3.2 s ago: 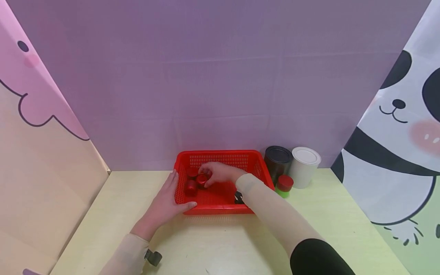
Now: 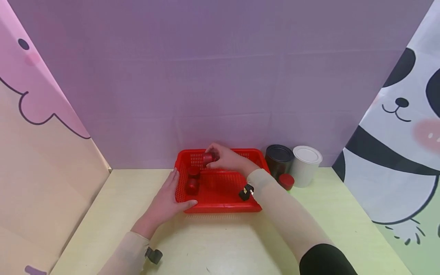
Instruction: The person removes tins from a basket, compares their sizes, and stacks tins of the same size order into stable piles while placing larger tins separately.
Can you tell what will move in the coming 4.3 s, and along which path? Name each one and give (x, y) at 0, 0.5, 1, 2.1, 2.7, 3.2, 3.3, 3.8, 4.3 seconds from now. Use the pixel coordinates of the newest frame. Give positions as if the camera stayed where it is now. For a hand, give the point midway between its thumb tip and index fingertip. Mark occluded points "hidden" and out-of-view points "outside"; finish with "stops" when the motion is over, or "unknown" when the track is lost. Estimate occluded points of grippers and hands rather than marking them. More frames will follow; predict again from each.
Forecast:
small red round tin: (210, 157) (217, 156) (225, 157) (249, 159) (259, 161) (270, 163) (273, 165) (281, 168) (287, 171)
right hand: (216, 159) (223, 157) (230, 159) (254, 159) (265, 160) (277, 162) (279, 163) (288, 166) (292, 169)

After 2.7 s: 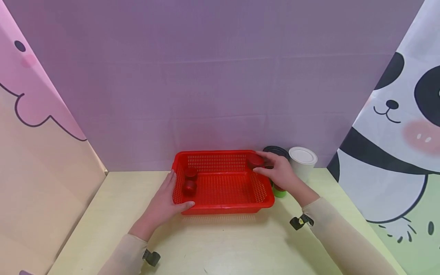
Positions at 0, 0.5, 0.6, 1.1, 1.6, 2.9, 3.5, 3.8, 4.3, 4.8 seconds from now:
small red round tin: (256, 162) (267, 164) (269, 165) (278, 169) (284, 172) stops
right hand: (262, 161) (273, 163) (275, 164) (284, 167) (288, 170) (290, 173) (290, 173) (290, 172) (291, 168) (278, 166)

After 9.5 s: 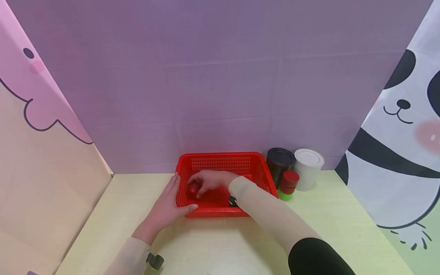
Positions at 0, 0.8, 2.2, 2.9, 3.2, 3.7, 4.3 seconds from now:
small red round tin: (195, 189) (198, 185) (208, 166) (218, 166) (224, 166) (237, 165) (249, 163)
right hand: (201, 190) (205, 188) (213, 169) (223, 167) (228, 166) (239, 165) (253, 163)

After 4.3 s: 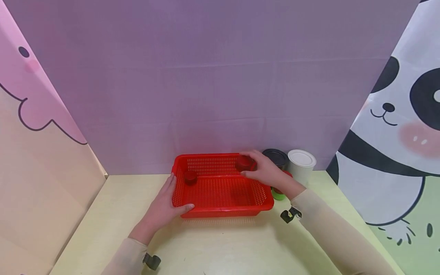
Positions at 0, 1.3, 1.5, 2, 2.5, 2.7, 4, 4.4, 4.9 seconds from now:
small red round tin: (245, 163) (278, 161) (283, 161) (287, 168) (287, 170) (287, 170) (287, 170) (287, 170) hidden
right hand: (248, 163) (284, 160) (288, 160) (291, 165) (293, 167) (292, 168) (294, 166) (296, 160) unknown

